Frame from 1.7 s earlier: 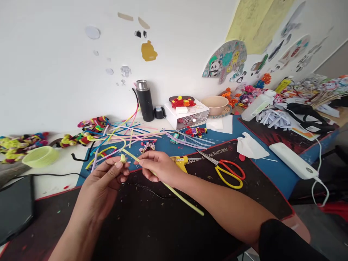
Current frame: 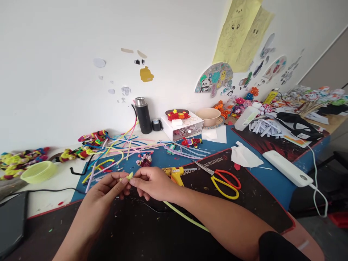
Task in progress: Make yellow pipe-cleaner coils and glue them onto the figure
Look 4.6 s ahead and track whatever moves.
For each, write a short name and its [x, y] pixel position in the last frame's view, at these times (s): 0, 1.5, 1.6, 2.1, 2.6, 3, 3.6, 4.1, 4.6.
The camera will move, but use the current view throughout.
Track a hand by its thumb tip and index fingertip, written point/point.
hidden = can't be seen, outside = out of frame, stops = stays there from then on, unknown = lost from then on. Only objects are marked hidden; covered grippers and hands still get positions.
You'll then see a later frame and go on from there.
small yellow pipe-cleaner coil: [129, 176] [120, 177] [120, 177] [111, 173] [117, 175] [125, 179] [126, 182] [126, 185] [128, 185]
long pale yellow pipe cleaner: [172, 207] [160, 154] [156, 154] [156, 199] [164, 210] [171, 214] stops
left hand: [131, 177]/[131, 176] [118, 173]/[124, 180] [118, 173]/[124, 179] [112, 173]/[117, 172] [117, 176]/[120, 174] [129, 179]/[129, 176] [130, 183]/[130, 179] [131, 186]/[132, 185] [132, 186]/[134, 184]
right hand: [122, 182]/[133, 187] [104, 146]/[112, 153] [98, 149]/[111, 156] [106, 183]/[115, 195] [122, 177]/[127, 185] [126, 183]/[134, 189] [124, 187]/[134, 192] [123, 190]/[135, 196] [127, 184]/[136, 189]

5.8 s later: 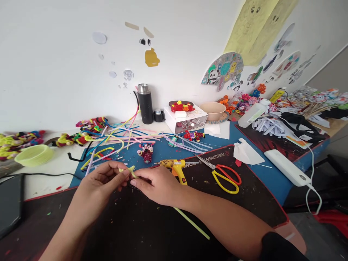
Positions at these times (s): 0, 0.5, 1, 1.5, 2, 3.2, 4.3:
small yellow pipe-cleaner coil: [128, 170] [130, 177] [136, 181] [134, 172] [133, 179] [135, 184] [133, 176]
long pale yellow pipe cleaner: [177, 210] [179, 206] [180, 200] hidden hidden hidden hidden
left hand: [134, 169]/[128, 171] [135, 177]/[132, 179] [138, 180]/[131, 186] [136, 172]/[131, 173] [138, 179]/[136, 182] [140, 184]/[135, 188] [141, 175]/[134, 179]
right hand: [130, 182]/[142, 190] [132, 180]/[135, 185] [132, 173]/[134, 178] [132, 183]/[139, 189] [136, 178]/[138, 181] [136, 179]/[139, 182] [138, 175]/[137, 177]

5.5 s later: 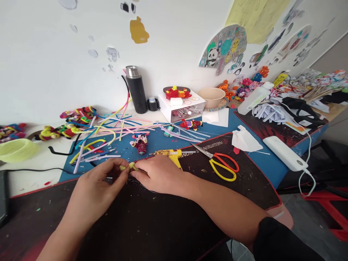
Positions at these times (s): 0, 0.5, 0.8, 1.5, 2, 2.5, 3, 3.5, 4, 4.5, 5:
small yellow pipe-cleaner coil: [128, 167] [128, 170] [126, 173] [133, 171] [134, 172] [134, 172] [133, 167] [131, 173] [129, 169] [105, 156] [130, 166]
long pale yellow pipe cleaner: hidden hidden hidden [175, 189] [175, 189] [152, 159] [152, 156] [151, 161] [174, 185] [104, 125] [154, 137]
left hand: [128, 169]/[127, 170] [131, 172]/[130, 173] [133, 174]/[129, 177] [140, 171]/[134, 174] [139, 174]/[135, 173] [135, 173]/[134, 171] [134, 170]/[132, 167] [135, 174]/[132, 176] [132, 170]/[128, 171] [104, 155]/[101, 157] [135, 167]/[130, 165]
right hand: [129, 172]/[140, 176] [132, 174]/[140, 175] [131, 170]/[135, 173] [127, 165]/[140, 172] [131, 164]/[140, 170] [126, 168]/[139, 168] [128, 160]/[141, 164] [127, 169]/[139, 170] [130, 156]/[139, 162] [140, 143]/[139, 154] [128, 159]/[137, 163]

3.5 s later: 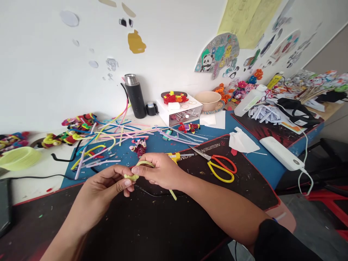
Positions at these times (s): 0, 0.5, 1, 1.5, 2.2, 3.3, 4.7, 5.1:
small yellow pipe-cleaner coil: [131, 177] [129, 173] [106, 161] [130, 170] [128, 172] [112, 164] [107, 161] [105, 162]
long pale yellow pipe cleaner: [150, 165] [172, 187] [104, 131] [152, 141] [145, 137] [145, 150] [139, 143] [141, 144]
scissors with red and yellow handles: [215, 164] [215, 164] [215, 164] [215, 164] [215, 164] [214, 165] [194, 202] [170, 206]
left hand: [134, 178]/[132, 180] [132, 174]/[128, 175] [105, 160]/[102, 162] [134, 171]/[130, 169] [138, 172]/[132, 172] [121, 165]/[118, 167] [110, 163]/[114, 161] [113, 165]/[111, 165]
right hand: [126, 173]/[138, 173] [130, 160]/[139, 166] [139, 147]/[138, 158] [128, 163]/[136, 167] [125, 167]/[134, 167] [204, 156]/[203, 155] [194, 207]/[177, 199] [176, 198]/[150, 201]

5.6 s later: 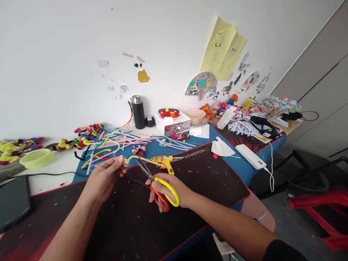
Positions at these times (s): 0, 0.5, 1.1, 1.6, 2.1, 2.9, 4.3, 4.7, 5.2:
small yellow pipe-cleaner coil: [123, 161] [129, 165] [132, 166] [133, 167] [133, 167] [131, 162] [131, 160] [131, 161] [136, 162]
long pale yellow pipe cleaner: [146, 160] [150, 163] [153, 163] [154, 164] [154, 164] [156, 167] hidden hidden hidden
scissors with red and yellow handles: [157, 185] [154, 187] [153, 185] [153, 186] [152, 187] [188, 165] [191, 163] stops
left hand: [125, 157]/[125, 163] [132, 160]/[130, 168] [135, 163]/[133, 168] [136, 163]/[133, 168] [137, 164]/[133, 168] [134, 162]/[132, 163] [135, 160]/[132, 162] [135, 161]/[129, 165] [138, 162]/[133, 164]
right hand: [149, 182]/[147, 186] [138, 190]/[143, 188] [136, 191]/[143, 187] [136, 191]/[145, 187] [143, 197]/[145, 189] [181, 168]/[181, 162] [130, 156]/[136, 160] [130, 154]/[135, 160] [135, 155]/[138, 160]

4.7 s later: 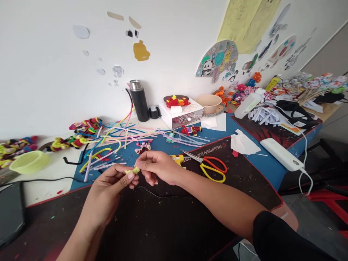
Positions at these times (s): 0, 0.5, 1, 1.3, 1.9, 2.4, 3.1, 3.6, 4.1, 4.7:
small yellow pipe-cleaner coil: [133, 171] [139, 171] [141, 173] [140, 171] stops
left hand: [136, 172]/[131, 173] [141, 173]/[137, 172] [140, 171]/[135, 173] [145, 172]/[139, 169] [144, 173]/[141, 171] [146, 171]/[138, 167] [141, 171]/[139, 171] [140, 170]/[136, 169] [141, 171]/[137, 168] [137, 172]/[136, 171]
right hand: [129, 165]/[138, 167] [137, 165]/[142, 166] [137, 168]/[144, 167] [137, 165]/[144, 166] [136, 164]/[144, 166] [136, 163]/[143, 165] [136, 166]/[144, 167] [137, 164]/[142, 167] [135, 166]/[143, 168] [135, 168]/[142, 169]

